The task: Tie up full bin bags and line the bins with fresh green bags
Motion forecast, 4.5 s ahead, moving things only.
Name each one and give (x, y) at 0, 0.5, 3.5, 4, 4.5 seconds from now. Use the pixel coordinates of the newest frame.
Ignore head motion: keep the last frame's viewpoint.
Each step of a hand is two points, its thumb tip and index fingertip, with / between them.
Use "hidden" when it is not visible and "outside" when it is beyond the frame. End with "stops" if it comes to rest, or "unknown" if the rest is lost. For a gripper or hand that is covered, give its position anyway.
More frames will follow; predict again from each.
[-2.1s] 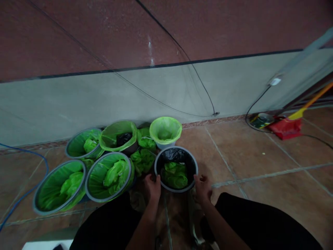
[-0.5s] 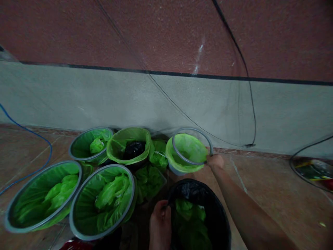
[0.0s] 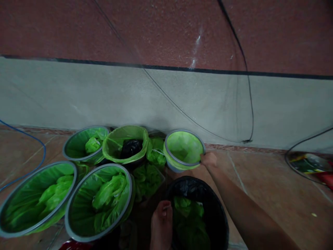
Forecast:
black bin bag with red drawstring: (197, 212) (196, 212) (197, 224) (195, 219) (193, 215)
left hand: (171, 206)/(171, 206) (171, 205)/(172, 206) (180, 238)/(181, 247) (160, 213)/(160, 219) (162, 217)/(163, 211)
right hand: (202, 155)/(203, 159) (200, 154)/(205, 155) (218, 247)/outside (230, 231)/(233, 236) (227, 236)/(226, 234)

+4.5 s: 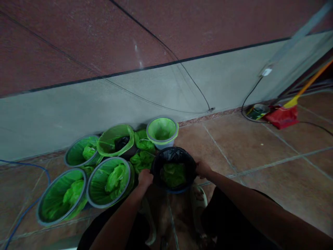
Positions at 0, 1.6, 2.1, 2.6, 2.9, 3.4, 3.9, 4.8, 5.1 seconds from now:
left hand: (154, 176)/(153, 173) (151, 155)/(151, 156) (157, 154)/(159, 158) (151, 154)/(154, 152) (150, 161)/(152, 161) (148, 159)/(149, 163) (162, 147)/(165, 148) (170, 160)/(174, 160) (166, 159)/(170, 161)

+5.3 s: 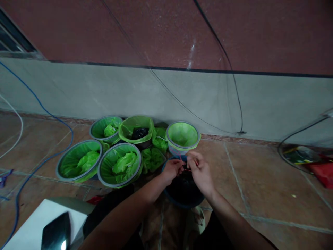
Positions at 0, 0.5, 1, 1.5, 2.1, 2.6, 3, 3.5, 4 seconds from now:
left hand: (185, 163)/(186, 167) (196, 179)/(198, 185) (185, 164)/(186, 167) (184, 171)/(184, 171) (184, 167)/(190, 164) (184, 167)/(188, 168) (179, 169)/(182, 173) (184, 161)/(181, 167) (189, 168)/(187, 171)
right hand: (189, 156)/(187, 155) (196, 149)/(190, 153) (188, 165)/(188, 172) (188, 173)/(188, 177) (186, 167)/(181, 169) (191, 162)/(188, 167) (197, 166)/(194, 169) (193, 162)/(187, 162) (189, 159)/(186, 153)

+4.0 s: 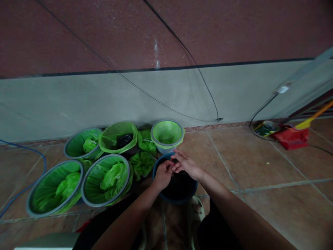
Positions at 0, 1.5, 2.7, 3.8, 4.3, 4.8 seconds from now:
black bin bag with red drawstring: (178, 183) (176, 184) (177, 184) (174, 178) (161, 149) (142, 129)
left hand: (176, 165)/(175, 169) (171, 170)/(172, 162) (170, 170)/(172, 172) (175, 193)/(167, 164) (142, 145)/(147, 140) (141, 129)/(135, 123)
right hand: (174, 156)/(171, 151) (174, 171)/(172, 173) (175, 171)/(173, 171) (172, 167)/(172, 172) (170, 135)/(177, 122) (149, 134)/(153, 126)

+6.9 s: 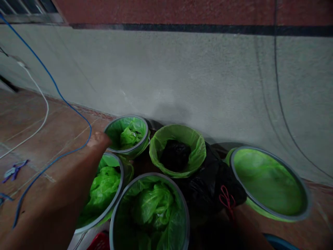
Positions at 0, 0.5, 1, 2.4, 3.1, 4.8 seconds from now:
black bin bag with red drawstring: hidden hidden (203, 162) (215, 155) stops
left hand: (118, 135)/(108, 133) (149, 151)/(149, 154) (148, 152)/(138, 149) (124, 232)/(107, 211) outside/(136, 231) outside/(288, 242)

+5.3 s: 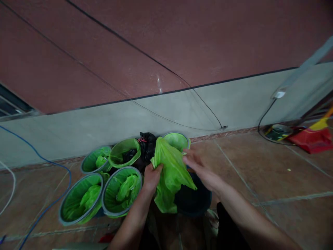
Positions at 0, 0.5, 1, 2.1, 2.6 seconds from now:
green plastic bin bag: (169, 172) (173, 166) (156, 166) (167, 179) (169, 175)
left hand: (165, 165)/(165, 165) (148, 160)/(146, 160) (122, 158)/(130, 157) (160, 162)/(161, 165) (166, 162)/(168, 164)
right hand: (182, 157)/(181, 150) (197, 150)/(198, 152) (208, 145)/(209, 146) (172, 164)/(175, 168) (172, 162)/(170, 156)

